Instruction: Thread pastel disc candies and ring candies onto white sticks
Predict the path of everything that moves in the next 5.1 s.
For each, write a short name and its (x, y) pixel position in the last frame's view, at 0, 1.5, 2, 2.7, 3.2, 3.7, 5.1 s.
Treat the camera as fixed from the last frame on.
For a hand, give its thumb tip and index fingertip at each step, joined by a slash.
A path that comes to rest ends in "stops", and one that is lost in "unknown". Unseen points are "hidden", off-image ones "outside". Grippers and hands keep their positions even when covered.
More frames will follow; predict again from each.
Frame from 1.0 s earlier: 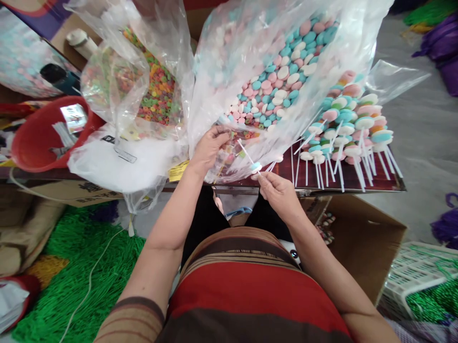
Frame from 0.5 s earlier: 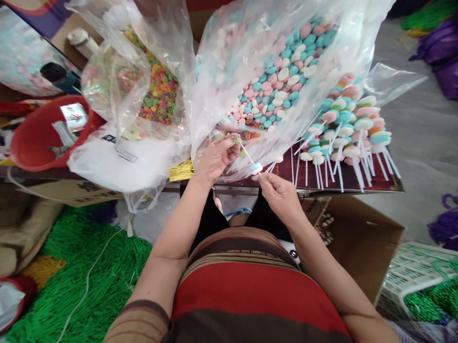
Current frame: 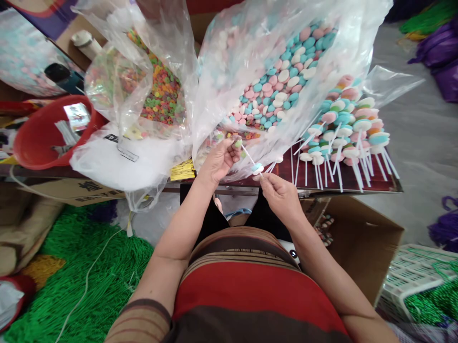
white stick with blue-white disc candy: (257, 168) (252, 175) (248, 177) (272, 165) (281, 164) (279, 163) (275, 148)
green ring candy: (238, 143) (233, 151) (237, 160) (271, 158) (281, 158) (278, 157) (275, 142)
left hand: (236, 135)/(237, 138) (222, 128)/(244, 132) (236, 140)/(234, 132) (238, 119)/(248, 119) (240, 118)/(241, 117) (247, 103)/(247, 99) (262, 157)/(253, 157)
right hand: (259, 177)/(253, 183) (255, 181)/(247, 187) (250, 183)/(246, 190) (271, 169)/(266, 179) (282, 168)/(273, 178) (277, 167)/(270, 176) (257, 155)/(258, 155)

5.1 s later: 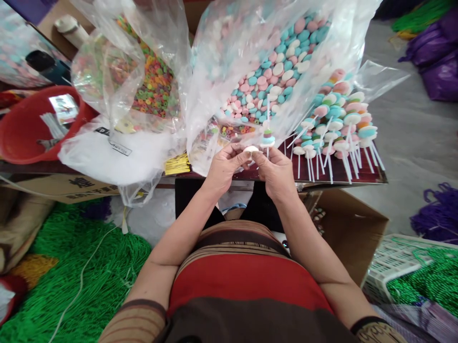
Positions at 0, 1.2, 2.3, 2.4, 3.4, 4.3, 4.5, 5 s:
white stick with blue-white disc candy: (268, 141) (255, 175) (266, 166) (267, 166) (252, 165) (252, 167) stops
green ring candy: (268, 134) (251, 169) (265, 159) (267, 159) (250, 159) (250, 162) stops
pink-white disc candy: (251, 151) (236, 145) (265, 152) (266, 152) (247, 153) (248, 155) stops
left hand: (255, 149)/(247, 150) (239, 143)/(237, 140) (230, 133)/(232, 133) (229, 136)/(231, 135) (239, 133)/(233, 133) (241, 133)/(232, 139) (239, 133)/(230, 140) (236, 140)/(232, 143)
right hand: (251, 148)/(253, 148) (253, 182)/(246, 188) (263, 169)/(256, 178) (264, 169)/(257, 178) (249, 168)/(244, 178) (250, 173)/(244, 183) stops

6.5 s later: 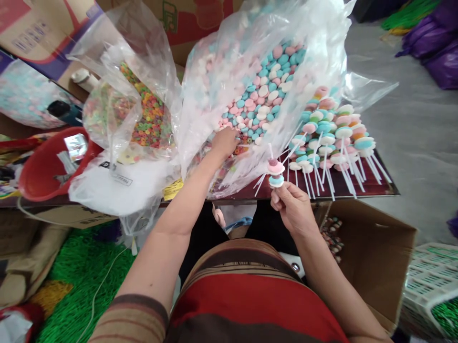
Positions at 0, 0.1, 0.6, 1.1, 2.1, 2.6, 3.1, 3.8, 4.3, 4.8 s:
white stick with blue-white disc candy: (276, 180) (276, 180) (273, 179) (264, 161) (259, 166) (258, 188) (258, 199) (256, 197) (242, 194) (242, 199)
green ring candy: hidden hidden hidden (264, 155) (258, 160) (255, 180) (253, 194) (251, 191) (240, 189) (250, 191)
pink-white disc candy: (276, 169) (275, 169) (271, 168) (263, 148) (256, 153) (252, 173) (250, 187) (248, 186) (237, 184) (235, 190)
purple ring candy: (273, 162) (273, 162) (269, 162) (261, 140) (251, 149) (244, 170) (243, 185) (237, 182) (232, 181) (235, 186)
blue-white disc candy: hidden hidden hidden (240, 165) (242, 176) (228, 172) (232, 171) (234, 177) (228, 174) (233, 179)
left hand: (236, 140)/(238, 140) (234, 137)/(236, 138) (230, 143)/(237, 137) (243, 158)/(235, 161) (245, 181)/(247, 176) (232, 170)/(231, 171) (233, 172)/(233, 167) (236, 174)/(238, 171) (223, 168)/(228, 169) (234, 171)/(231, 180)
right hand: (276, 182)/(274, 193) (276, 183)/(274, 193) (273, 183)/(273, 192) (259, 176)/(254, 173) (243, 176)/(251, 179) (252, 197)/(248, 203) (256, 210)/(249, 212) (251, 207)/(249, 213) (244, 203)/(240, 204) (247, 205)/(244, 218)

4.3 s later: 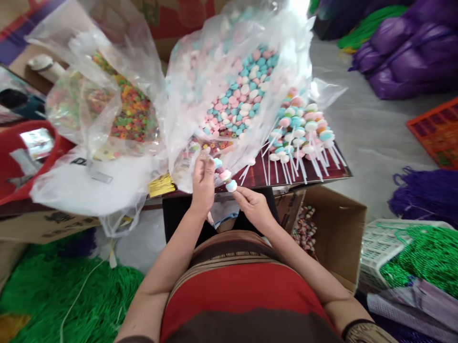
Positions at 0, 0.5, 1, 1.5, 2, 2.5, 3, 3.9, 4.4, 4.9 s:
white stick with blue-white disc candy: (230, 185) (230, 189) (248, 188) (267, 165) stops
green ring candy: (228, 180) (237, 181) (246, 182) (267, 160) stops
pink-white disc candy: (225, 175) (223, 181) (245, 176) (266, 156) stops
purple ring candy: (220, 171) (224, 175) (245, 170) hidden hidden hidden hidden hidden hidden hidden
blue-white disc candy: (217, 164) (222, 169) (244, 162) hidden hidden hidden hidden hidden hidden hidden
small clear pouch of ring candies: (204, 152) (204, 152) (204, 152) (204, 152) (204, 152) (204, 152) (204, 152) (208, 156) (218, 151) (226, 147)
left hand: (213, 157)/(217, 160) (223, 160)/(220, 169) (238, 164)/(241, 159) (229, 165)/(237, 168) (226, 162)/(244, 169) (240, 170)/(252, 169) unknown
right hand: (232, 191)/(229, 194) (235, 192)/(233, 206) (246, 206)/(243, 215) (262, 176)/(257, 178) (269, 188)/(250, 203) (231, 197)/(228, 199) (210, 168)/(200, 155) (230, 166)/(226, 171) (225, 171)/(206, 158) (209, 162)/(203, 160)

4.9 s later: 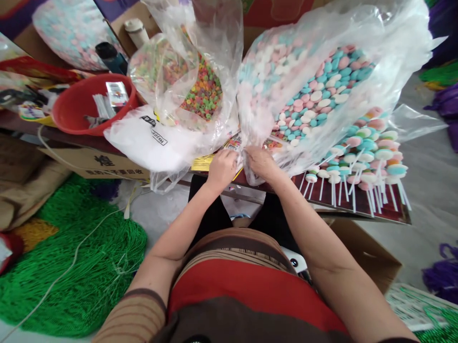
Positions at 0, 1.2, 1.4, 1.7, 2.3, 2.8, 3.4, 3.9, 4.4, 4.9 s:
clear printed candy wrapper: hidden hidden hidden hidden hidden hidden (240, 150) (271, 158) (284, 175) (281, 179)
left hand: (233, 159)/(241, 157) (229, 142)/(229, 146) (227, 140)/(229, 145) (223, 138)/(225, 140) (238, 157)/(246, 153) (248, 148)/(248, 149) (241, 148)/(241, 149) (264, 154)/(264, 154) (283, 173)/(261, 178) (279, 176)/(270, 178)
right hand: (250, 155)/(242, 152) (252, 154)/(248, 152) (250, 154)/(246, 151) (248, 154)/(244, 149) (252, 174)/(245, 171) (256, 178)/(247, 173) (261, 181)/(251, 177) (281, 159)/(277, 159) (296, 172)/(292, 187) (305, 169)/(293, 193)

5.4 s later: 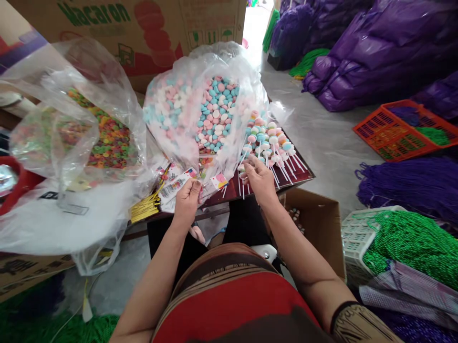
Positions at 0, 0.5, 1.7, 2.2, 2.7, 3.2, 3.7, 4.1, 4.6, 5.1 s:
clear printed candy wrapper: (210, 186) (204, 186) (194, 192) (193, 194) (199, 204) (197, 197) (199, 200) (199, 203) (182, 204) (194, 166)
multicolored candy skewer: (249, 150) (249, 144) (230, 184) (231, 190) (232, 200) (229, 191) (230, 197) (227, 201) (224, 199) (218, 187)
left hand: (200, 180)/(201, 191) (190, 185)/(196, 191) (179, 186)/(184, 191) (184, 189)/(190, 194) (192, 196)/(193, 201) (191, 193)/(192, 198) (193, 194)/(193, 196) (195, 195)/(193, 200) (160, 174)/(194, 179) unknown
right hand: (241, 164)/(238, 158) (238, 146)/(241, 151) (258, 191)/(250, 190) (262, 190)/(259, 191) (261, 188)/(261, 192) (260, 192)/(261, 199) (260, 194)/(261, 198) (257, 199)/(261, 207) (251, 203)/(251, 207) (240, 203)/(240, 210)

